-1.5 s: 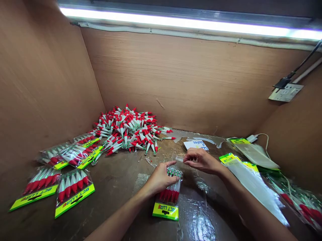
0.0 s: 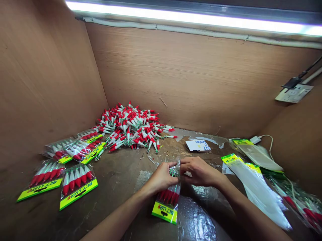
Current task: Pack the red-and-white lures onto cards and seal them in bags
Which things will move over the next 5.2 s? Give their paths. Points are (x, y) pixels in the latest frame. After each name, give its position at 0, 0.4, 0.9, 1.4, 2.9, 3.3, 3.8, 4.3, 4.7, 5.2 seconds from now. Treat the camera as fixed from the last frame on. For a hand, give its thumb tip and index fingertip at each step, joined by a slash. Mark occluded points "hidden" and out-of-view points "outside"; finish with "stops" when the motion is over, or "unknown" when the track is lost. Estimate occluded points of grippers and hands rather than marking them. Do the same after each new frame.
filled lure bag with yellow header: (168, 197) (168, 196) (179, 186) (180, 191) (187, 198) (188, 205) (184, 205) (184, 210) (185, 210) (169, 207)
left hand: (177, 181)/(181, 164) (180, 180)/(183, 164) (177, 159)/(183, 161) (176, 158)/(178, 162) (181, 163)/(184, 164) (187, 175)/(185, 176) (184, 178)/(185, 178) (187, 195)/(191, 185) (178, 223)/(191, 190) (174, 201)/(186, 180)
right hand: (186, 177)/(184, 178) (190, 164)/(189, 165) (184, 153)/(181, 146) (187, 153)/(180, 148) (201, 165)/(191, 168) (191, 177)/(189, 177) (194, 181)/(193, 183) (199, 193)/(191, 189) (209, 196)/(198, 192) (203, 144)/(201, 145)

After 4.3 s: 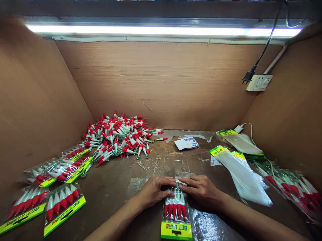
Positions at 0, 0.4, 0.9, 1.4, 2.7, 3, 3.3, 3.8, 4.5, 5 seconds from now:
filled lure bag with yellow header: (176, 210) (176, 210) (161, 210) hidden (71, 166) stops
white folded card with blue lettering: (187, 143) (187, 143) (183, 139) (156, 189) (151, 179) (155, 180) (154, 179) stops
red-and-white lure: hidden hidden hidden hidden (156, 176) (155, 178) (154, 184) (154, 184) stops
red-and-white lure: hidden hidden hidden hidden (154, 133) (154, 133) (151, 132) (158, 133) (162, 166) (154, 176)
left hand: (175, 194)/(179, 184) (166, 224)/(177, 189) (164, 204)/(174, 180) (92, 151)/(88, 142) (148, 195)/(147, 161) (146, 197)/(151, 165) (144, 196)/(149, 164) (144, 193)/(148, 163) (145, 190)/(148, 160) (144, 191)/(146, 160)
right hand: (188, 190)/(179, 188) (197, 191)/(187, 189) (188, 142)/(187, 143) (170, 150)/(172, 153) (158, 171)/(156, 172) (158, 140)/(156, 140) (152, 134)/(153, 131) (158, 137)/(159, 136) (170, 168)/(169, 169) (157, 167)/(154, 168)

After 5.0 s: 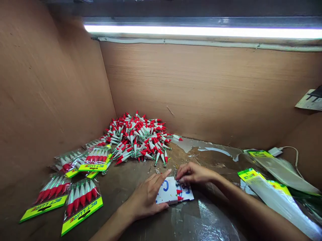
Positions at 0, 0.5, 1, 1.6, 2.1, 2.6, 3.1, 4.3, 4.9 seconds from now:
white folded card with blue lettering: (174, 191) (174, 190) (174, 189) (171, 189) (172, 188) (177, 188) (174, 185) (177, 195) (177, 198)
red-and-white lure: (180, 198) (178, 196) (179, 195) (179, 196) (177, 193) (182, 198) (180, 192) (183, 206) (183, 208)
red-and-white lure: (179, 191) (177, 191) (177, 189) (178, 190) (176, 188) (181, 192) (179, 187) (182, 200) (183, 202)
red-and-white lure: (177, 138) (176, 135) (185, 166) (177, 187) (175, 183) (179, 186) (178, 182) (181, 194) (182, 196)
red-and-white lure: hidden hidden (173, 135) (173, 135) (169, 135) (169, 136) (191, 155) (180, 190) (181, 192)
red-and-white lure: hidden hidden hidden hidden hidden hidden hidden (167, 143) (183, 142)
left hand: (165, 206)/(171, 170) (165, 210)/(170, 171) (165, 206)/(169, 169) (164, 203)/(168, 167) (164, 206)/(169, 168) (167, 207)/(172, 171) (165, 201)/(168, 166) (167, 216)/(174, 173) (167, 218)/(174, 175)
right hand: (180, 180)/(176, 180) (179, 137)/(180, 138) (193, 166)/(193, 167) (176, 184)/(174, 187) (172, 136)/(172, 134) (170, 137)/(171, 133) (193, 154)/(194, 153) (166, 155)/(161, 155) (181, 145)/(180, 141)

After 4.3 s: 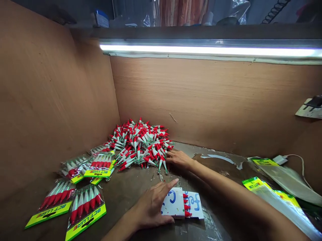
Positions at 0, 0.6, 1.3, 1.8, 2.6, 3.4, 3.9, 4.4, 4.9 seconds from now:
white folded card with blue lettering: (182, 204) (182, 206) (183, 207) (182, 207) (187, 217) (190, 221) (196, 217) (195, 223) (195, 223)
clear bag with yellow header: (277, 206) (277, 206) (277, 206) (277, 206) (277, 206) (277, 206) (294, 210) (220, 210) (169, 234)
red-and-white lure: (188, 215) (188, 218) (189, 219) (189, 217) (195, 231) (203, 237) (207, 231) (207, 233) (206, 236)
red-and-white lure: (187, 208) (187, 210) (188, 211) (188, 210) (194, 223) (201, 228) (204, 223) (204, 225) (205, 228)
red-and-white lure: (186, 202) (186, 203) (187, 204) (187, 204) (193, 216) (200, 221) (202, 215) (203, 218) (203, 221)
red-and-white lure: (185, 196) (186, 198) (187, 200) (186, 199) (194, 210) (199, 209) (202, 209) (201, 212) (201, 215)
red-and-white lure: (170, 149) (186, 149) (202, 155) (199, 180) (195, 204) (197, 203) (199, 202) (199, 205) (199, 209)
red-and-white lure: hidden hidden (190, 163) (192, 181) (197, 178) stops
left hand: (171, 225)/(178, 180) (171, 227)/(178, 182) (172, 227)/(179, 183) (172, 226)/(177, 182) (175, 236)/(184, 192) outside/(189, 212) (182, 234)/(190, 202) (172, 188)/(183, 184) (175, 194)/(175, 206)
right hand: (170, 162)/(165, 162) (184, 151)/(183, 148) (204, 155)/(206, 153) (205, 180)/(202, 176) (201, 206)/(205, 210) (197, 208)/(197, 211) (269, 198)/(270, 202) (225, 209)/(214, 202) (188, 190)/(187, 170)

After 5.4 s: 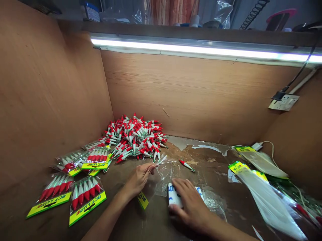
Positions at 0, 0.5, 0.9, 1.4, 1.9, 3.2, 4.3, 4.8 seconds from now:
white folded card with blue lettering: (182, 197) (197, 201) (196, 198) (188, 200) (189, 197) (187, 206) (193, 193) (203, 169)
clear bag with yellow header: (153, 182) (156, 194) (160, 202) (157, 215) (155, 212) (158, 209) (170, 192) (194, 189)
red-and-white lure: (193, 197) (192, 190) (191, 185) (181, 189) (183, 186) hidden hidden hidden
red-and-white lure: (192, 196) (191, 193) (191, 190) (182, 194) (184, 191) hidden hidden hidden
red-and-white lure: (191, 195) (191, 195) (190, 195) (183, 200) (186, 197) hidden hidden hidden
red-and-white lure: (190, 194) (190, 198) (190, 200) (185, 206) (187, 202) hidden hidden hidden
red-and-white lure: (189, 194) (189, 200) (189, 205) (185, 213) (188, 209) hidden hidden hidden
left hand: (155, 166)/(160, 168) (161, 177)/(166, 173) (166, 185)/(172, 180) (172, 200)/(176, 182) (168, 185)/(169, 187) (179, 192)/(180, 195) (193, 214)/(195, 179) (195, 188)/(196, 173)
right hand: (173, 206)/(172, 179) (200, 232)/(197, 212) (216, 218)/(202, 184) (209, 212)/(189, 180) (209, 210)/(192, 178) (208, 219)/(188, 185) (195, 206)/(185, 182) (184, 173)/(181, 146)

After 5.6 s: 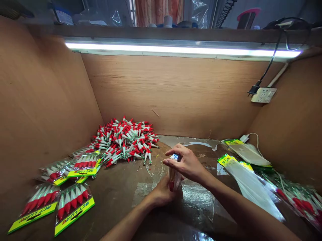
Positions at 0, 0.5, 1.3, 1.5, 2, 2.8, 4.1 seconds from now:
white folded card with blue lettering: (175, 168) (190, 152) (211, 181) stops
clear bag with yellow header: (174, 182) (172, 180) (173, 193) (175, 183) (177, 184) (175, 188) (168, 194)
left hand: (180, 193)/(181, 181) (179, 194)/(180, 177) (176, 190)/(178, 167) (175, 179)/(176, 176) (176, 177)/(178, 176) (175, 176)/(176, 178) (164, 213)/(170, 194)
right hand: (166, 159)/(167, 154) (202, 137)/(194, 136) (176, 179)/(177, 179) (181, 170)/(180, 170) (181, 169)/(179, 173) (185, 167)/(183, 161) (183, 185)/(180, 186)

